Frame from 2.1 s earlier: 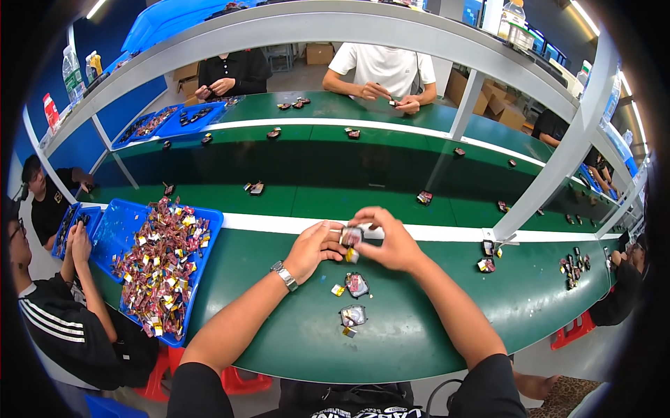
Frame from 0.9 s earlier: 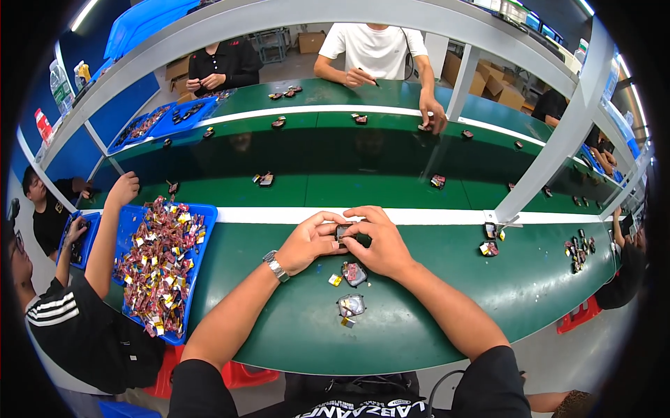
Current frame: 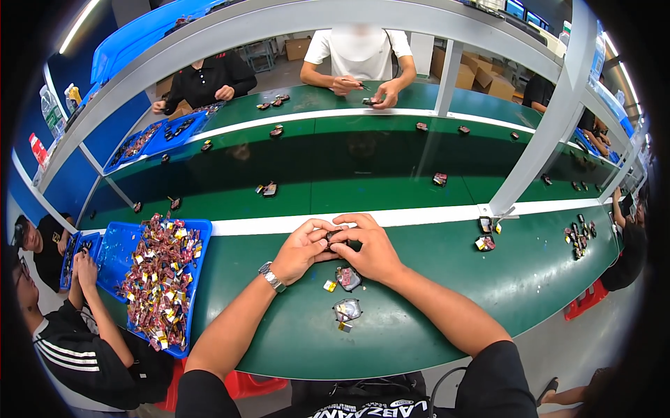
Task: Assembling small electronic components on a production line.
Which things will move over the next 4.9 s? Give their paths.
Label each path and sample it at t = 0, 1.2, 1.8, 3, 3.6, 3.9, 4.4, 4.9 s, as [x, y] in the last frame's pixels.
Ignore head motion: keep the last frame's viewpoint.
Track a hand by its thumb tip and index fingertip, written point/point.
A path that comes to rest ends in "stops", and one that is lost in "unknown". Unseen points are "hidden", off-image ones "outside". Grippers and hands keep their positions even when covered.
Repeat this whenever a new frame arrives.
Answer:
black module with wires and battery: [334, 239] [355, 233] [375, 233] [318, 244] [381, 183] [444, 180] stops
black module with wires and battery: [348, 278] [348, 278] [348, 278] [348, 278] [348, 278] [348, 278] [340, 262] [342, 251]
left hand: [327, 240]/[334, 229] [323, 241]/[326, 229] [324, 237]/[328, 224] [329, 234]/[331, 225] [324, 232]/[330, 220] [322, 234]/[328, 226] [340, 247]/[349, 239] [337, 247]/[345, 234]
right hand: [337, 246]/[335, 241] [333, 247]/[328, 240] [337, 240]/[337, 231] [339, 236]/[338, 230] [394, 175]/[394, 173] [378, 207]/[389, 194] [351, 269]/[344, 243] [352, 265]/[352, 254]

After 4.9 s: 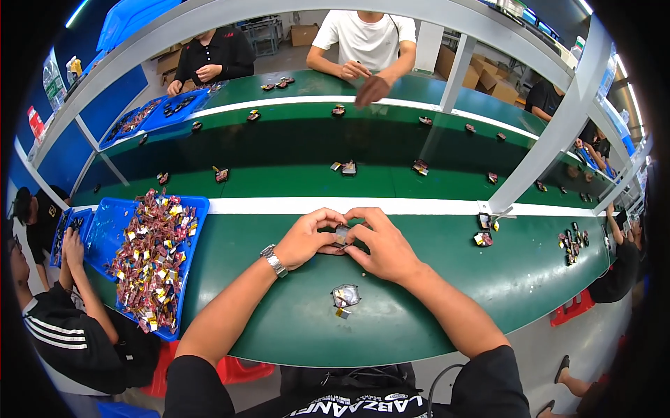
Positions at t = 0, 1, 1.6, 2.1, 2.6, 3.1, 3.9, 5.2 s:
black module with wires and battery: [342, 236] [346, 231] [342, 229] [345, 231] [343, 229] [347, 231] [341, 234] [402, 168]
black module with wires and battery: [348, 168] [348, 168] [348, 168] [348, 168] [348, 168] [348, 168] [348, 168] [329, 244]
right hand: [351, 251]/[352, 239] [345, 237]/[344, 232] [343, 237]/[337, 228] [347, 233]/[343, 227] [349, 237]/[346, 227] [350, 234]/[352, 233] [385, 197]/[387, 190] [341, 250]/[342, 242]

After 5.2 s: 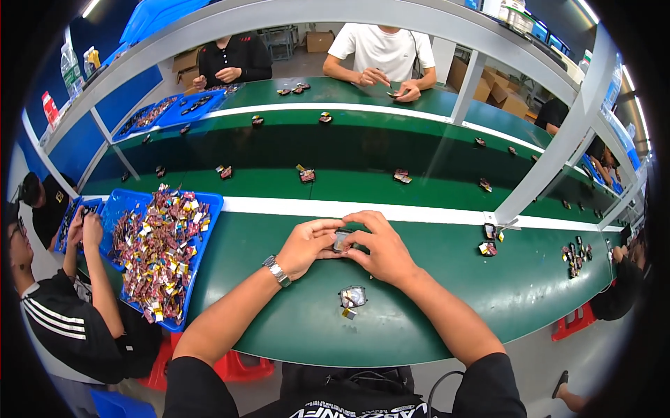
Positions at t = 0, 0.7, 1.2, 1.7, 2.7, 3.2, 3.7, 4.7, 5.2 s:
black module with wires and battery: [342, 241] [348, 238] [361, 237] [362, 235] [352, 237] [346, 237] [347, 235] [418, 179] [418, 179]
black module with wires and battery: [306, 175] [306, 175] [306, 175] [306, 175] [306, 175] [306, 175] [306, 175] [363, 186] [343, 239]
left hand: [335, 234]/[343, 224] [341, 245]/[348, 232] [336, 243]/[342, 232] [333, 243]/[340, 231] [332, 240]/[337, 228] [336, 240]/[339, 228] [336, 239]/[339, 228] [317, 217]/[326, 214] [332, 231]/[344, 223]
right hand: [349, 253]/[351, 245] [349, 249]/[348, 242] [346, 249]/[345, 244] [346, 251]/[343, 244] [345, 254]/[339, 241] [349, 247]/[346, 239] [347, 247]/[347, 237] [370, 198]/[378, 176] [350, 250]/[346, 237]

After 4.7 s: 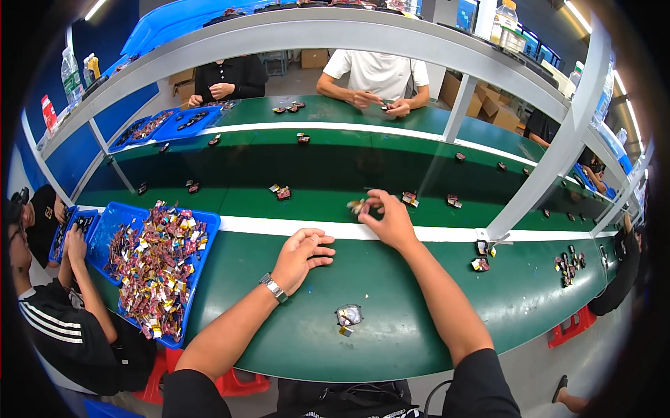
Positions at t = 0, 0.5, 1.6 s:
black module with wires and battery: [360, 207] [339, 259] [339, 260]
left hand: [315, 236]/[323, 233] [330, 250]/[341, 242] [335, 257]/[341, 247]
right hand: [366, 217]/[374, 195] [348, 269]/[344, 256] [344, 266]/[343, 260]

